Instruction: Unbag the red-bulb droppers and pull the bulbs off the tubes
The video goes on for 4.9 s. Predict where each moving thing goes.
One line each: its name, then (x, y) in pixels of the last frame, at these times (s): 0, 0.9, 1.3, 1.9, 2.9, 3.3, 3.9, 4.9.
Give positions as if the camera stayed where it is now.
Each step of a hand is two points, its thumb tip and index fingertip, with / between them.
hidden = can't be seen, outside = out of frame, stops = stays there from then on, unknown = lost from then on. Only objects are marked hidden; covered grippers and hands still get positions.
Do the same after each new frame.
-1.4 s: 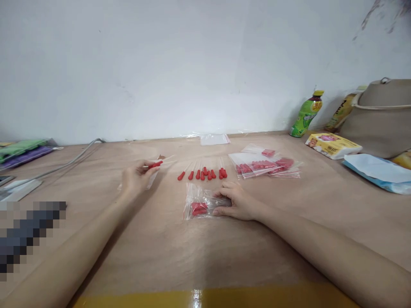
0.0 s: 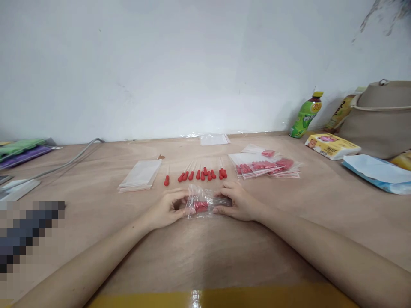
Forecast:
bunch of red-bulb droppers: (206, 206) (177, 188) (162, 160) (171, 176) (176, 176) (181, 175) (173, 176) (173, 176)
left hand: (195, 211)/(200, 202) (170, 190)/(175, 184) (161, 165)/(162, 160) (180, 182)/(175, 168) (180, 183)/(176, 171) (189, 183)/(194, 176) (163, 172)/(167, 166) (203, 219)/(212, 193)
right hand: (215, 212)/(214, 200) (215, 210)/(215, 200) (215, 210)/(215, 201) (215, 210)/(215, 201) (215, 209)/(215, 200) (215, 210)/(214, 200) (215, 210)/(215, 200) (215, 213)/(206, 194)

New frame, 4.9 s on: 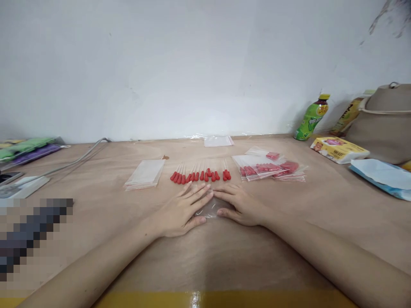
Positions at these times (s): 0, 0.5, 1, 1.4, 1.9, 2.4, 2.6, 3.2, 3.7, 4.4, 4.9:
clear zip bag: (211, 205) (212, 208) (215, 210) (181, 170) (146, 170) stops
clear zip bag: hidden hidden (261, 165) (265, 149) (223, 198) (191, 227) (192, 224) (190, 224) (190, 224) (196, 220) (201, 216)
left hand: (206, 220)/(216, 194) (206, 214)/(213, 195) (205, 208)/(205, 188) (171, 168)/(167, 155) (143, 162)/(135, 155) (208, 220)/(217, 206) (207, 221)/(217, 207) (206, 218)/(217, 210) (210, 216)/(206, 219) (200, 217)/(205, 197) (207, 224)/(206, 197)
right hand: (219, 214)/(209, 195) (222, 203)/(213, 188) (272, 171)/(270, 172) (280, 136)/(283, 135) (232, 197)/(228, 199) (217, 221)/(219, 222) (217, 217)/(218, 217) (217, 217)/(217, 220) (217, 216)/(220, 221) (220, 207)/(213, 210) (215, 203)/(211, 207)

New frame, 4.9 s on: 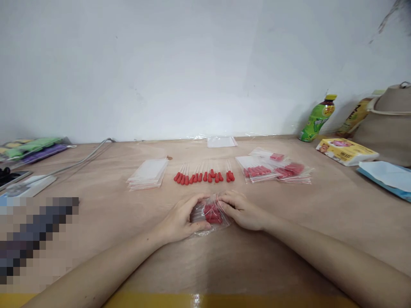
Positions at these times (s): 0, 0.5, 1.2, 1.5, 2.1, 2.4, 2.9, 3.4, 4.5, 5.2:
bunch of red-bulb droppers: (207, 209) (212, 209) (219, 203) (222, 200) (243, 153) (228, 170) (224, 173) stops
bunch of red-bulb droppers: hidden hidden (212, 215) (212, 215) (212, 215) (212, 215) (212, 215) (213, 213) (248, 182) (237, 172)
left hand: (210, 225)/(209, 198) (212, 224)/(211, 197) (210, 224)/(210, 196) (210, 223)/(210, 197) (209, 223)/(209, 197) (210, 223)/(210, 197) (210, 223)/(210, 197) (211, 221)/(212, 196) (208, 222)/(214, 193) (207, 222)/(216, 207)
right hand: (219, 204)/(215, 208) (216, 219)/(211, 212) (221, 210)/(217, 200) (228, 201)/(226, 195) (244, 156)/(242, 151) (228, 170)/(221, 168) (231, 177)/(229, 174) (221, 218)/(216, 214) (255, 175)/(252, 174) (240, 177)/(235, 174)

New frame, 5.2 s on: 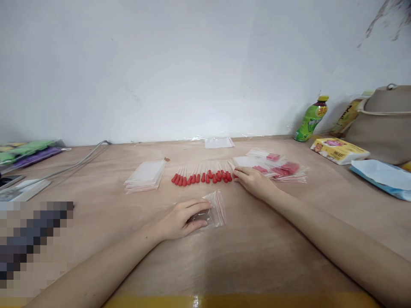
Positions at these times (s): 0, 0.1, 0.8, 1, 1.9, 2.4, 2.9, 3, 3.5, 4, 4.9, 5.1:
clear zip bag: (203, 212) (203, 212) (202, 219) (202, 219) (165, 170) (146, 174) stops
clear zip bag: hidden hidden (254, 167) (254, 167) (257, 167) (259, 208) (217, 213) (217, 212) (221, 218) (222, 222) stops
left hand: (205, 223)/(214, 207) (206, 222)/(214, 206) (205, 220)/(212, 198) (205, 218)/(211, 198) (152, 166)/(147, 162) (133, 166)/(131, 163) (203, 198)/(200, 193) (205, 201)/(200, 193) (209, 208)/(200, 194) (211, 216)/(208, 200) (208, 207)/(202, 193) (210, 208)/(202, 192)
right hand: (238, 178)/(232, 174) (235, 181)/(230, 172) (226, 230)/(222, 227) (229, 229)/(225, 230) (260, 174)/(260, 175) (255, 206)/(254, 208) (210, 207)/(203, 204) (211, 212)/(208, 205) (210, 203)/(202, 201) (207, 205)/(206, 209) (210, 204)/(204, 206) (209, 205)/(200, 207)

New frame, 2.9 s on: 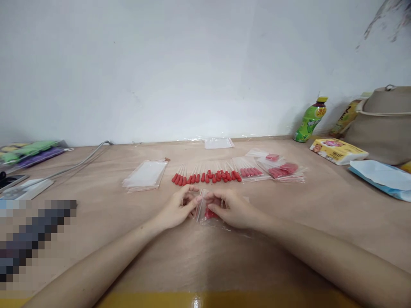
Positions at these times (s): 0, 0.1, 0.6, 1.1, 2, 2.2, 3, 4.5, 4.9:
clear zip bag: (216, 212) (216, 211) (220, 216) (221, 221) (223, 219) (223, 220) (225, 222) (227, 223) (222, 216)
left hand: (202, 197)/(200, 192) (205, 200)/(200, 192) (208, 207)/(200, 193) (210, 215)/(207, 200) (207, 206)/(201, 192) (209, 207)/(202, 191) (204, 211)/(204, 204) (204, 214)/(203, 220) (195, 207)/(199, 209)
right hand: (209, 207)/(203, 203) (210, 211)/(208, 204) (209, 202)/(202, 201) (207, 204)/(205, 208) (209, 203)/(204, 205) (209, 204)/(200, 206) (210, 207)/(206, 212) (212, 211)/(214, 215) (221, 199)/(219, 202)

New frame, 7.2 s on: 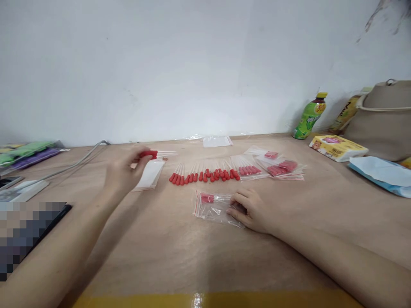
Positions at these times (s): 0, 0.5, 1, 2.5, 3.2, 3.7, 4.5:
bunch of red-bulb droppers: (155, 155) (181, 175) stops
bunch of red-bulb droppers: (213, 199) (213, 199) (213, 199) (148, 147) (170, 173) (173, 176) (173, 177)
left hand: (150, 158)/(152, 151) (177, 178)/(187, 175) (196, 203)/(198, 200) (146, 156)/(148, 148) (172, 184)/(172, 167) (176, 185)/(176, 172) (196, 228)/(211, 207)
right hand: (229, 211)/(233, 208) (230, 211)/(233, 208) (231, 211)/(233, 208) (231, 212)/(230, 208) (230, 212)/(229, 208) (231, 211)/(229, 208) (239, 235)/(221, 206)

